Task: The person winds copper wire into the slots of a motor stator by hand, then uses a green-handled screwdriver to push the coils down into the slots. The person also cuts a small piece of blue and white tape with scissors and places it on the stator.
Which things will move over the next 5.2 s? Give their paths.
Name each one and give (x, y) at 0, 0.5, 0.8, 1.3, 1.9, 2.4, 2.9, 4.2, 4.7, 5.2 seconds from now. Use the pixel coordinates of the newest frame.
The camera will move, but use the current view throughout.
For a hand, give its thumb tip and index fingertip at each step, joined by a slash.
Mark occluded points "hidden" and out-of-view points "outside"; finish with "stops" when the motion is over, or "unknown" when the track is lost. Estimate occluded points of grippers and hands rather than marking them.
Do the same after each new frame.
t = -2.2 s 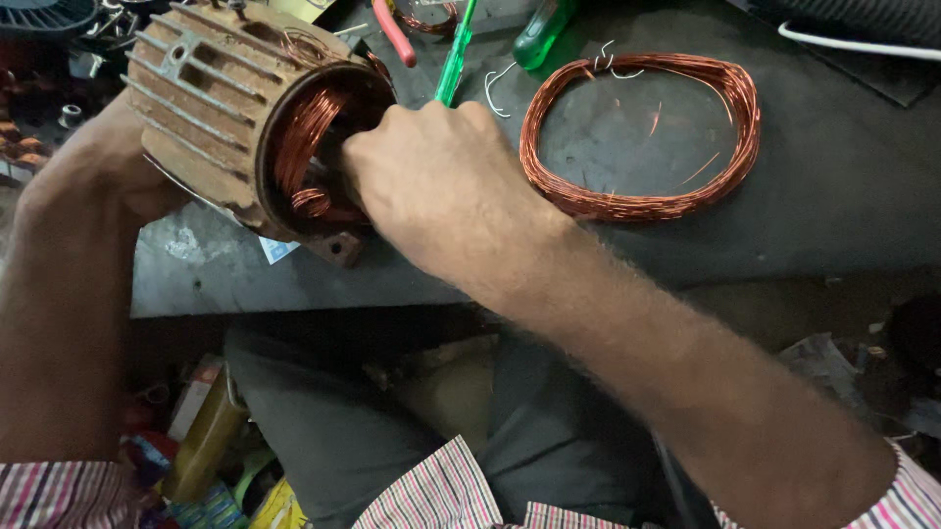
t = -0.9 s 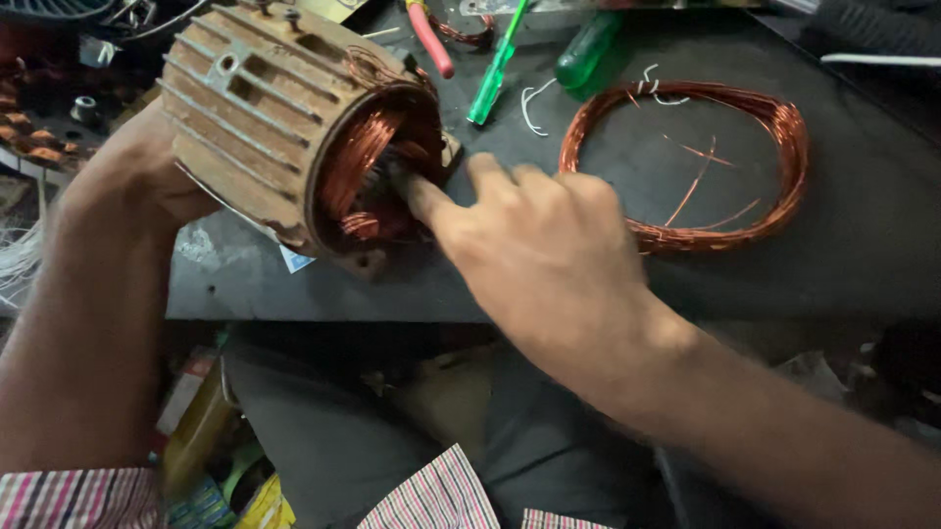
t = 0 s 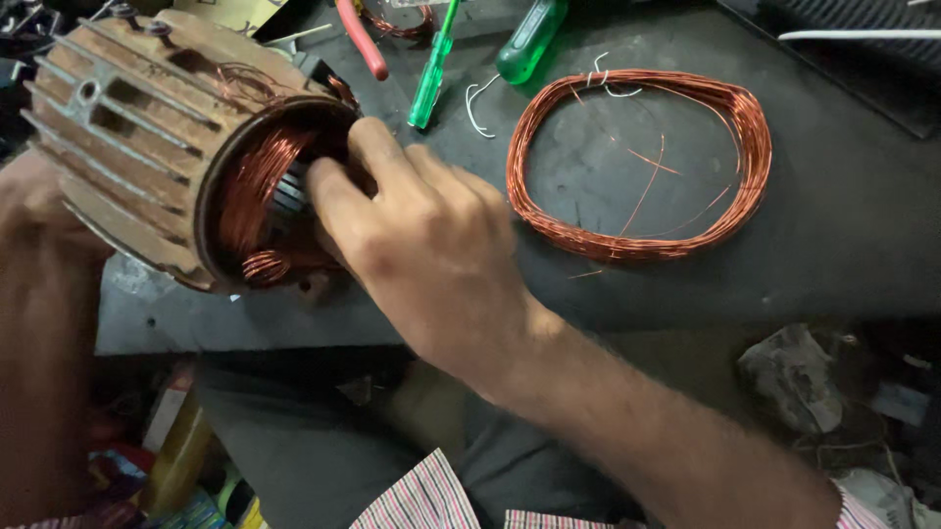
rusty finned motor stator with copper windings: (188, 147) (203, 149) (207, 150) (213, 153) (222, 151) (197, 153) (224, 151) (233, 158) (267, 161) (291, 163)
left hand: (153, 243)/(179, 253) (180, 186)/(204, 199) (166, 266)/(187, 274) (197, 250)/(216, 263) (220, 111)/(238, 128) (180, 226)/(205, 228) (197, 134)/(225, 130) (200, 153)/(243, 121) (230, 141)/(253, 128) (244, 144)/(268, 127)
right hand: (347, 206)/(340, 177) (359, 244)/(369, 246) (389, 251)/(379, 236) (375, 226)/(376, 219) (410, 247)/(372, 192) (359, 233)/(325, 204) (449, 290)/(434, 261) (410, 238)/(387, 199) (395, 294)/(362, 227) (420, 80)/(431, 53)

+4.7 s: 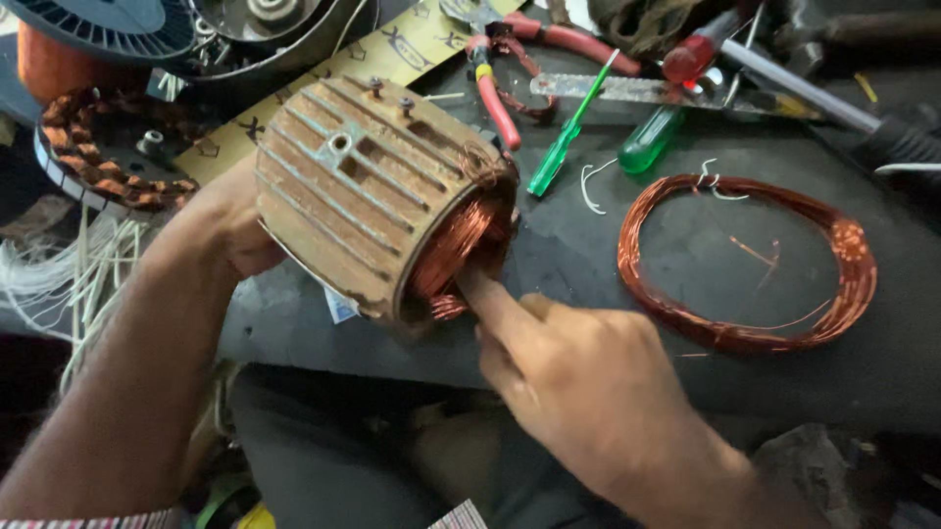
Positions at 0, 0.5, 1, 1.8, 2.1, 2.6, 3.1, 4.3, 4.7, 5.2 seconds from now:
rusty finned motor stator with copper windings: (382, 200) (385, 200) (382, 194) (365, 186) (353, 184) (345, 185) (357, 186) stops
slim green screwdriver: (566, 137) (566, 139) (529, 372) (486, 311) (488, 319) (495, 318) (505, 325) (516, 314) stops
left hand: (343, 174)/(361, 166) (352, 179)/(370, 166) (339, 181)/(352, 177) (343, 181)/(358, 177) (337, 180)/(349, 183) (320, 180)/(328, 186) (338, 181)/(346, 183) (339, 180)/(349, 180) (330, 173)/(344, 173) (331, 177)/(348, 170)
right hand: (485, 341)/(468, 274) (534, 154)/(544, 132) (526, 422)/(525, 333) (493, 342)/(491, 321) (475, 349)/(486, 315) (496, 355)/(484, 314) (503, 359)/(497, 311) (516, 346)/(506, 303) (526, 340)/(512, 306) (526, 342)/(516, 307)

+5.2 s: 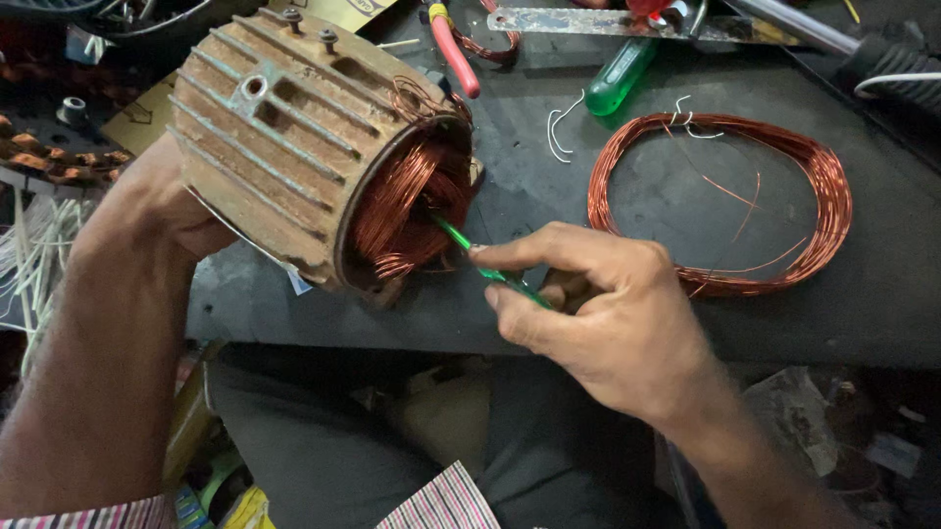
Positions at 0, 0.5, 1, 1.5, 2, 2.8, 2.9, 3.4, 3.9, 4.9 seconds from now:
slim green screwdriver: (488, 269) (480, 262) (506, 273) (491, 269) (491, 254) (490, 253) (493, 254) (479, 245) (581, 307) (430, 251)
left hand: (284, 142)/(304, 134) (278, 142)/(296, 141) (282, 123)/(305, 125) (277, 145)/(293, 151) (287, 143)/(304, 149) (285, 134)/(308, 138) (286, 130)/(309, 135) (268, 151)/(293, 150) (282, 156)/(301, 151) (262, 161)/(293, 143)
right hand: (500, 303)/(489, 268) (493, 284)/(477, 251) (509, 293)/(500, 257) (489, 288)/(485, 256) (514, 263)/(494, 246) (506, 266)/(493, 249) (510, 266)/(494, 246) (500, 247)/(481, 233) (597, 325)/(552, 275) (448, 216)/(439, 191)

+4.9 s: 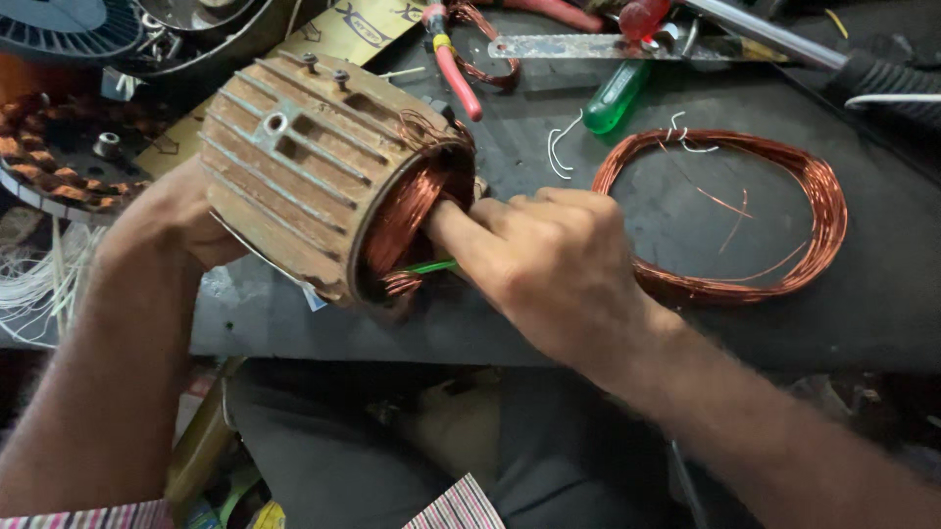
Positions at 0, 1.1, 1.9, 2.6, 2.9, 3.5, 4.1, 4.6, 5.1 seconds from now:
rusty finned motor stator with copper windings: (335, 179) (304, 174) (316, 173) (332, 173) (326, 175) (334, 181) (306, 174) stops
slim green screwdriver: (438, 266) (389, 269) (401, 266) (447, 280) (431, 258) (449, 281) (430, 310) (414, 298) (404, 286)
left hand: (279, 184)/(308, 167) (250, 128)/(264, 127) (285, 131)/(310, 133) (299, 156)/(318, 158) (289, 163)/(312, 158) (300, 153)/(321, 150) (257, 147)/(282, 173) (233, 114)/(246, 111) (243, 150)/(273, 160)
right hand: (454, 232)/(446, 208) (431, 256)/(442, 266) (449, 258)/(456, 264) (485, 243)/(487, 236) (454, 224)/(468, 209) (464, 266)/(433, 226) (457, 269)/(435, 232) (456, 264)/(433, 225) (464, 285)/(454, 278)

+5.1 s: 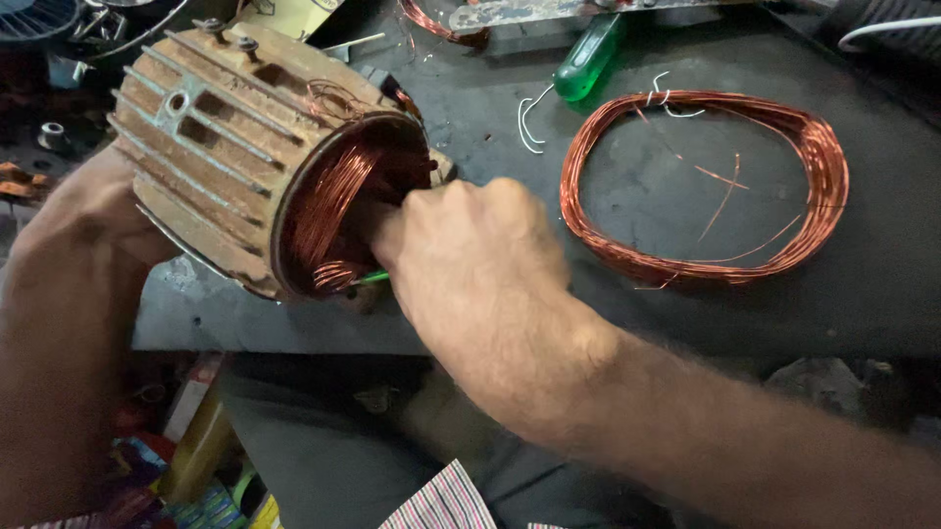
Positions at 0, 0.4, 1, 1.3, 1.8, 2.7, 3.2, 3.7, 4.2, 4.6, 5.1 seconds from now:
rusty finned motor stator with copper windings: (271, 162) (275, 157) (278, 160) (280, 164) (306, 172) (317, 166) (293, 163) (278, 165) (283, 166) (277, 166) (266, 157)
slim green screwdriver: (376, 275) (544, 213) (601, 236) (631, 249) (525, 325) (482, 270) (434, 245) (423, 244) (488, 304) (393, 297) (388, 285)
left hand: (203, 136)/(238, 145) (225, 132)/(237, 134) (247, 134)/(266, 129) (263, 120)/(287, 122) (263, 149)/(289, 155) (273, 143)/(293, 144) (262, 161)/(281, 151) (257, 146)/(254, 133) (245, 129)/(243, 138) (273, 149)/(263, 133) (229, 136)/(253, 148)
right hand: (440, 271)/(430, 264) (448, 273)/(431, 253) (452, 243)/(445, 229) (476, 277)/(416, 194) (519, 368)/(496, 284) (450, 283)/(447, 237) (423, 270)/(420, 228) (421, 268)/(425, 249) (478, 336)/(467, 285) (441, 278)/(372, 193) (439, 275)/(395, 219)

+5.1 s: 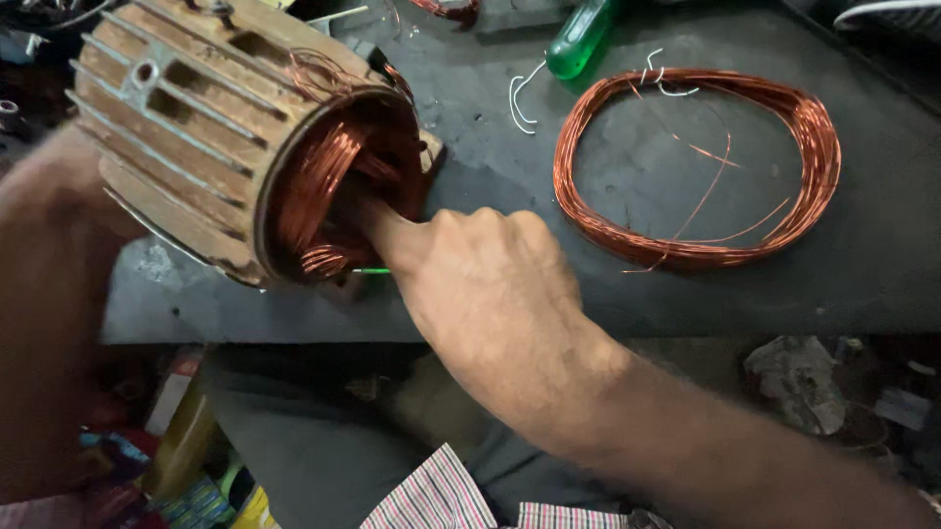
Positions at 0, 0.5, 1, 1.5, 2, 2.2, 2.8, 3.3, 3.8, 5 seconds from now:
rusty finned motor stator with copper windings: (244, 137) (245, 136) (245, 139) (250, 146) (245, 152) (249, 160) (240, 160) (271, 149) (234, 146) (234, 146)
slim green screwdriver: (376, 270) (359, 270) (354, 271) (359, 264) (368, 261) (393, 257) (507, 234) (634, 208) (446, 108) hidden
left hand: (202, 116)/(229, 129) (179, 96)/(212, 127) (171, 156)/(201, 174) (163, 194)/(189, 203) (200, 97)/(218, 99) (208, 104)/(225, 104) (247, 102)/(257, 95) (254, 129)/(275, 109) (202, 361)/(183, 368) (300, 383)/(274, 362)
right hand: (429, 260)/(382, 202) (399, 258)/(379, 231) (405, 260)/(388, 243) (408, 252)/(389, 230) (418, 237)/(379, 200) (442, 242)/(364, 166) (485, 264)/(389, 167) (573, 242)/(555, 159) (675, 194)/(685, 155) unknown

